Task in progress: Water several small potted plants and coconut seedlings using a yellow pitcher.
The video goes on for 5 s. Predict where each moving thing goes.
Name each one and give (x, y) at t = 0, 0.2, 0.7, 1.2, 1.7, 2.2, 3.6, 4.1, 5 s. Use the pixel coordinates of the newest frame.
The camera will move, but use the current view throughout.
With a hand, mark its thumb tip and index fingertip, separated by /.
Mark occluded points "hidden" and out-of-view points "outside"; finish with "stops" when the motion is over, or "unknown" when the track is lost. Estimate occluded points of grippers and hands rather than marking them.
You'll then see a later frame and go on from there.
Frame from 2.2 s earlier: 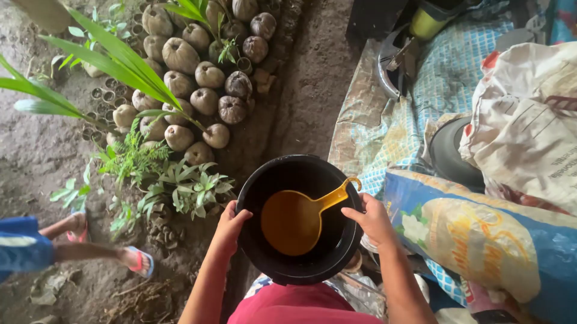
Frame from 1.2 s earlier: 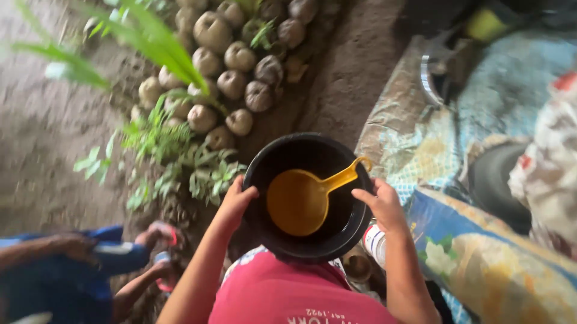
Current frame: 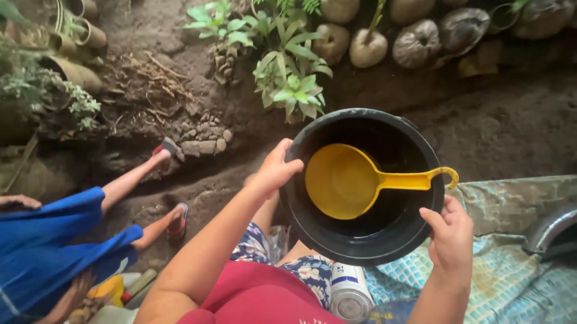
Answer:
black plastic bucket: (362, 187) (342, 171) (250, 111) (126, 16) outside outside outside outside outside
yellow plastic pitcher with hooked handle: (347, 181) (328, 167) (240, 100) (116, 5) outside outside outside outside outside
left hand: (302, 167)/(302, 152) (283, 156)/(284, 141) (195, 95)/(199, 81) (68, 23)/(75, 12) (12, 1)/outside outside outside outside outside
right hand: (425, 209)/(430, 193) (401, 191)/(406, 176) (299, 123)/(307, 112) (169, 5)/outside outside outside outside outside outside

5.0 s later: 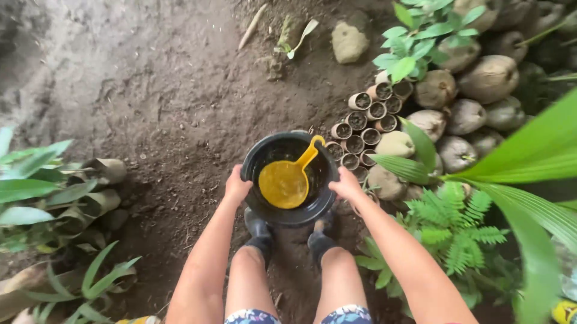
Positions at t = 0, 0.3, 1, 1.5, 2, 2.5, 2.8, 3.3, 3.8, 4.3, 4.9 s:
black plastic bucket: (289, 179) (290, 147) (290, 131) stops
yellow plastic pitcher with hooked handle: (285, 183) (285, 151) (287, 133) (286, 135) (289, 126) (288, 127) (297, 128) (327, 142) (479, 177) outside outside
left hand: (252, 183)/(244, 169) (261, 147)/(252, 138) (264, 118)/(259, 116) (264, 124)/(269, 115) (276, 147)/(276, 143) (276, 148)/(269, 149) (271, 147)/(271, 140) (273, 128)/(281, 135) (418, 210)/(420, 213) (559, 245)/(549, 243) outside
right hand: (330, 184)/(334, 175) (321, 146)/(327, 143) (319, 123)/(326, 126) (294, 133)/(296, 122) (303, 138)/(305, 134) (299, 144)/(301, 144) (309, 155)/(313, 156) (335, 189)/(330, 182) (464, 264)/(456, 252) outside outside

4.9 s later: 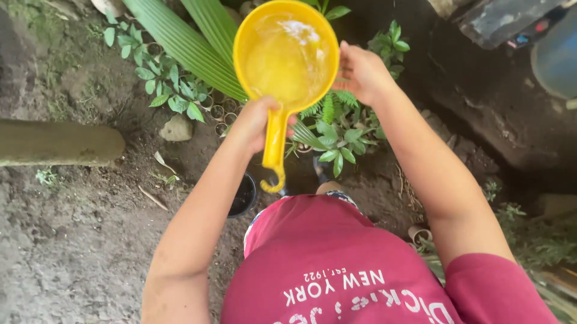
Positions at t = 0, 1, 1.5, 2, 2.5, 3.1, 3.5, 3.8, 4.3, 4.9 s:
yellow plastic pitcher with hooked handle: (286, 61) outside outside outside outside (455, 44) (461, 54) (436, 55) (421, 61) (461, 67)
left hand: (275, 101)/(285, 101) (409, 37)/(415, 33) (424, 16)/(426, 13) (434, 9)/(438, 6) (423, 26)/(427, 21) (433, 76)/(436, 70) (431, 89)/(440, 85) (410, 90)/(415, 78) (398, 99)/(397, 85) (437, 99)/(437, 93)
right hand: (344, 45)/(336, 56) outside outside outside outside (456, 43)/(441, 46) (460, 55)/(447, 58) (439, 52)/(424, 57) (420, 58)/(407, 63) (455, 67)/(443, 70)

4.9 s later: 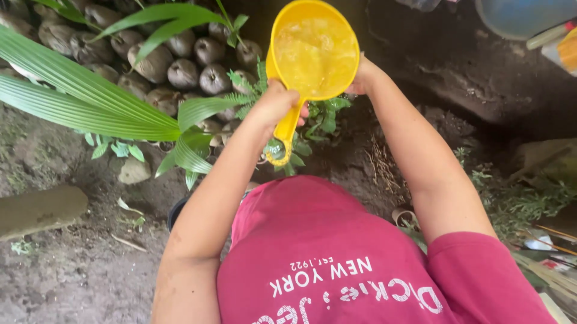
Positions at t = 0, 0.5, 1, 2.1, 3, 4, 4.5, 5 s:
yellow plastic pitcher with hooked handle: (312, 54) (298, 67) (218, 73) (177, 132) (154, 169) (127, 138) (165, 78) (226, 39)
left hand: (299, 95)/(303, 87) (282, 108)/(287, 96) (218, 114)/(203, 96) (190, 171)/(187, 154) (164, 207)/(140, 195) (141, 170)/(124, 152) (171, 120)/(140, 115) (221, 83)/(191, 71)
right hand: (327, 51)/(320, 57) (319, 89)/(313, 81) (244, 71)/(239, 69) (205, 125)/(198, 123) (191, 144)/(185, 137) (156, 68)/(148, 81) (198, 42)/(196, 56) (264, 17)/(256, 29)

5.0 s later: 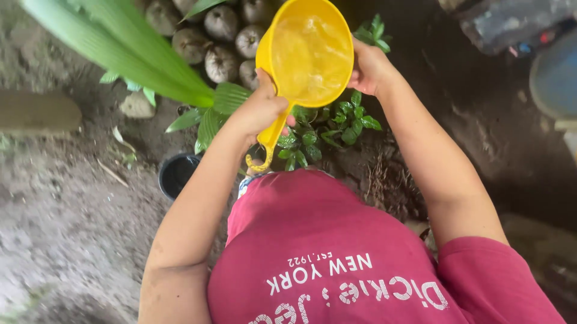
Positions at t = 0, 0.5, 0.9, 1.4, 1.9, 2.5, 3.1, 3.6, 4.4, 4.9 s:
yellow plastic pitcher with hooked handle: (307, 56) (372, 58) (374, 74) (342, 57) outside outside outside outside outside outside
left hand: (285, 102)/(256, 70) (343, 89)/(327, 50) (351, 108)/(329, 75) (319, 84)/(313, 64) (307, 43)/(288, 33) (266, 57)/(266, 36) (205, 14)/(202, 8) (248, 35)/(252, 29) outside outside
right hand: (349, 39)/(336, 49) (429, 50)/(402, 62) (407, 75)/(409, 80) (378, 32)/(386, 41) (328, 72)/(306, 89) (314, 74)/(315, 65) (215, 36)/(217, 35) (262, 52)/(263, 46) (337, 5)/(339, 8) outside

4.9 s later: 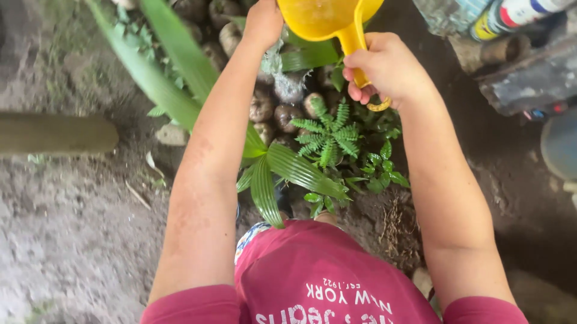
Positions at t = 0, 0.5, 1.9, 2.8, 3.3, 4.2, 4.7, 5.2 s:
yellow plastic pitcher with hooked handle: (332, 13) (209, 70) (139, 132) (196, 239) (212, 245) (227, 247) (227, 240) (220, 222)
right hand: (348, 61)/(348, 62) (253, 96)/(245, 92) (184, 162)/(188, 162) (236, 258)/(240, 259) (250, 267)/(252, 264) (265, 276)/(266, 267) (254, 257)/(254, 250) (245, 233)/(234, 218)

